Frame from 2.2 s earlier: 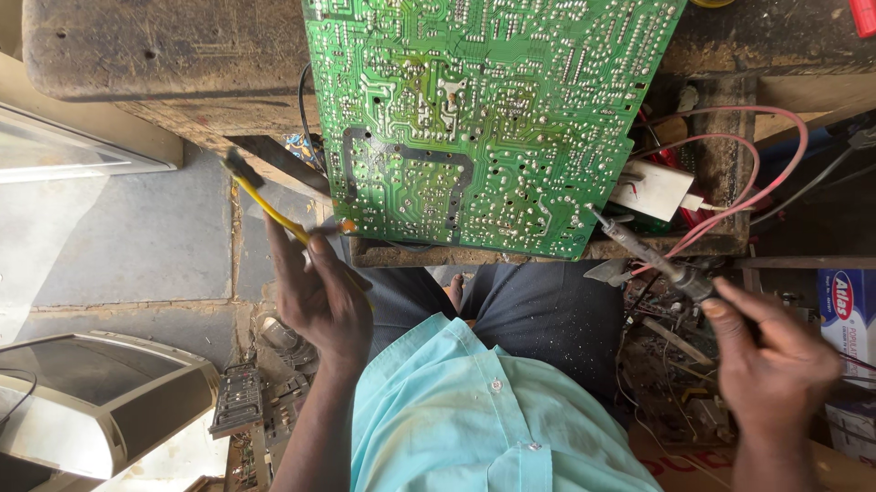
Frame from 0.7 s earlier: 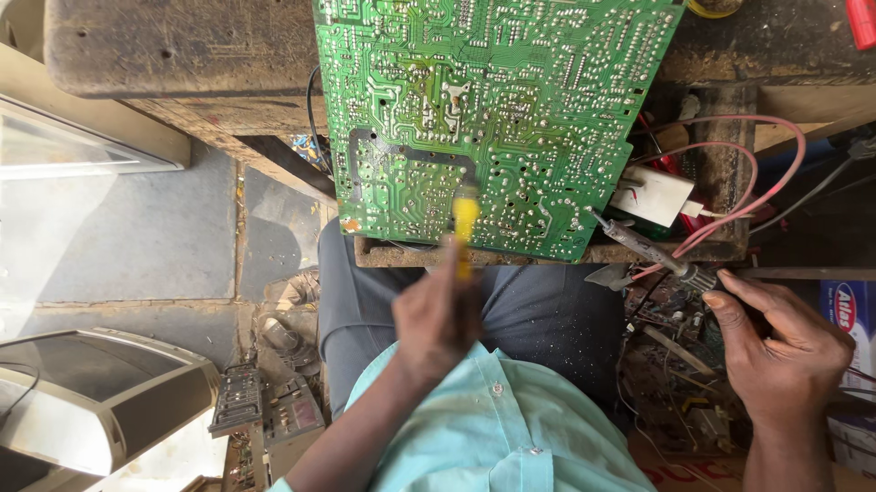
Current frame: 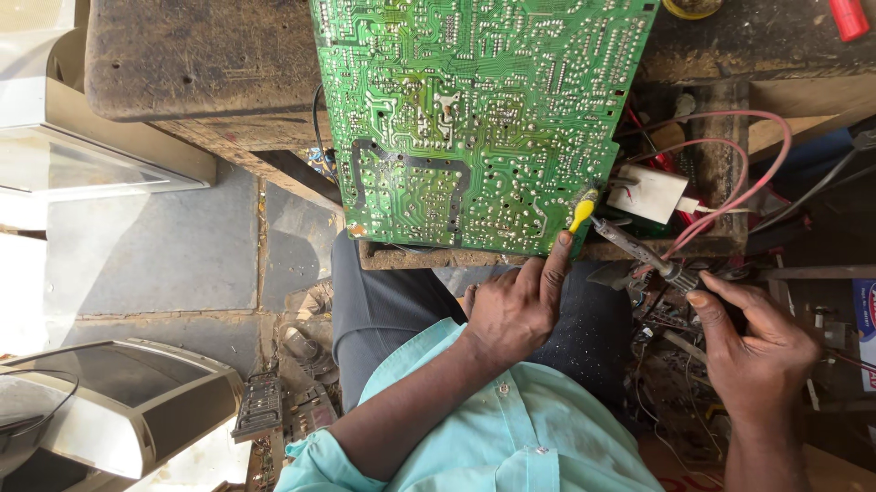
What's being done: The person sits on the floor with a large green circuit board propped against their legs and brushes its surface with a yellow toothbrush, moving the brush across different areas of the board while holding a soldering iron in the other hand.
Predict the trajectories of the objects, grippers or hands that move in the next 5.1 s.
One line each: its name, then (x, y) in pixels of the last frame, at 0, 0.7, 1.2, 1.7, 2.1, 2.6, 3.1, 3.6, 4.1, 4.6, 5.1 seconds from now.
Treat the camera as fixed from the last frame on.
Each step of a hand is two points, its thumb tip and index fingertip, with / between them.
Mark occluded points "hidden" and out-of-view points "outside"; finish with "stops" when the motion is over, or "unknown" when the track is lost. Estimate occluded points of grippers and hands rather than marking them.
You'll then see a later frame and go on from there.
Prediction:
yellow toothbrush: (568, 234) (554, 230) (549, 270) (421, 239) (414, 240) (408, 239) (343, 228) (396, 236) (452, 241) (513, 247) (564, 232)
soldering iron: (665, 268) (778, 273) (694, 280) (667, 287) (670, 289) (661, 288) (644, 290) (644, 291) (668, 272) (652, 276) (650, 276)
left hand: (547, 288)/(560, 231) (546, 288)/(546, 227) (535, 322)/(541, 261) (436, 273)/(407, 224) (429, 270)/(401, 221) (425, 268)/(392, 220) (368, 251)/(318, 215) (414, 260)/(376, 218) (466, 271)/(437, 222) (520, 289)/(504, 231) (553, 281)/(554, 229)
right hand: (696, 294)/(708, 280) (805, 333)/(816, 314) (730, 320)/(741, 301) (702, 323)/(714, 310) (702, 321)/(715, 309) (689, 318)/(703, 305) (665, 321)/(677, 307) (663, 323)/(676, 303) (695, 295)/(710, 284) (676, 305)/(687, 284) (673, 302)/(686, 282)

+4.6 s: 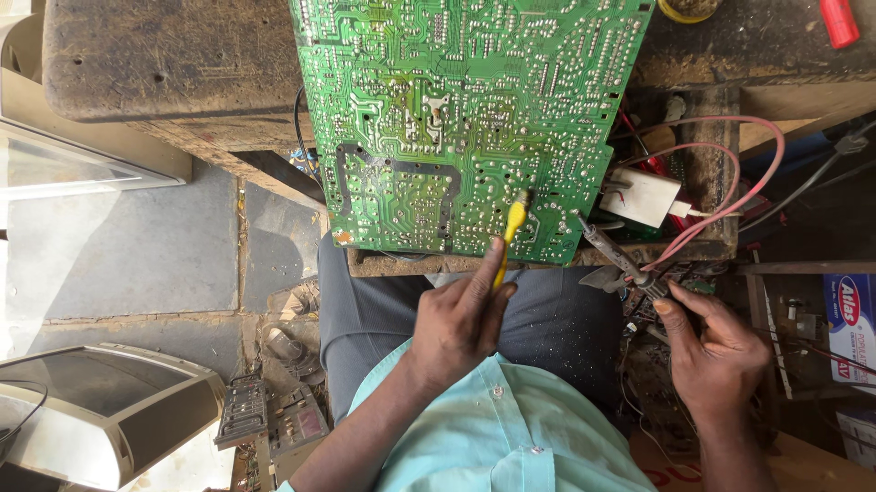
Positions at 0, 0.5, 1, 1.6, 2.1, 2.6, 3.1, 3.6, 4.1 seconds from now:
yellow toothbrush: (504, 250) (555, 234) (548, 244) (530, 278) (392, 255) (398, 251) (361, 237) (307, 211) (315, 210)
soldering iron: (639, 276) (637, 275) (852, 293) (690, 286) (650, 290) (647, 285) (649, 280) (681, 257) (703, 250)
left hand: (510, 291)/(495, 235) (543, 283)/(545, 231) (534, 312)/(547, 251) (519, 328)/(527, 275) (407, 286)/(377, 237) (413, 284)/(385, 234) (384, 265)/(342, 225) (336, 228)/(281, 194) (342, 229)/(286, 193)
right hand: (662, 304)/(673, 283) (660, 301)/(672, 282) (848, 340)/(825, 336) (723, 327)/(730, 314) (682, 319)/(692, 306) (672, 313)/(686, 297) (678, 309)/(688, 296) (722, 278)/(733, 259) (755, 264)/(765, 253)

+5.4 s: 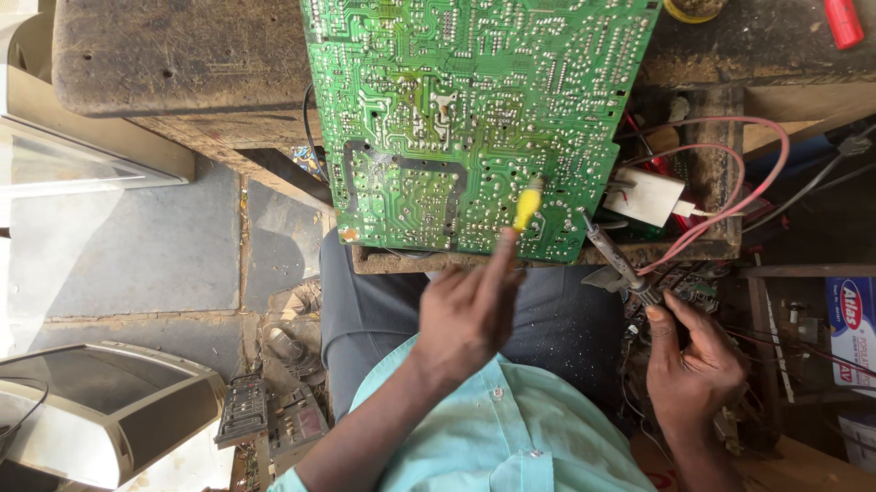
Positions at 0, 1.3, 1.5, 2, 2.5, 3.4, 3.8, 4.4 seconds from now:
yellow toothbrush: (515, 235) (554, 297) (438, 246) (349, 238) (347, 237) (310, 228) stops
soldering iron: (635, 282) (695, 290) (662, 297) (646, 294) (640, 294) (638, 286) (631, 289) (637, 285)
left hand: (514, 282)/(504, 227) (531, 343)/(558, 289) (449, 283)/(437, 239) (373, 265)/(328, 225) (372, 264)/(326, 222) (335, 247)/(281, 211) stops
right hand: (654, 309)/(668, 291) (720, 326)/(728, 313) (690, 328)/(698, 316) (671, 325)/(684, 312) (667, 323)/(680, 310) (658, 315)/(672, 297) (647, 320)/(659, 300) (655, 316)/(667, 297)

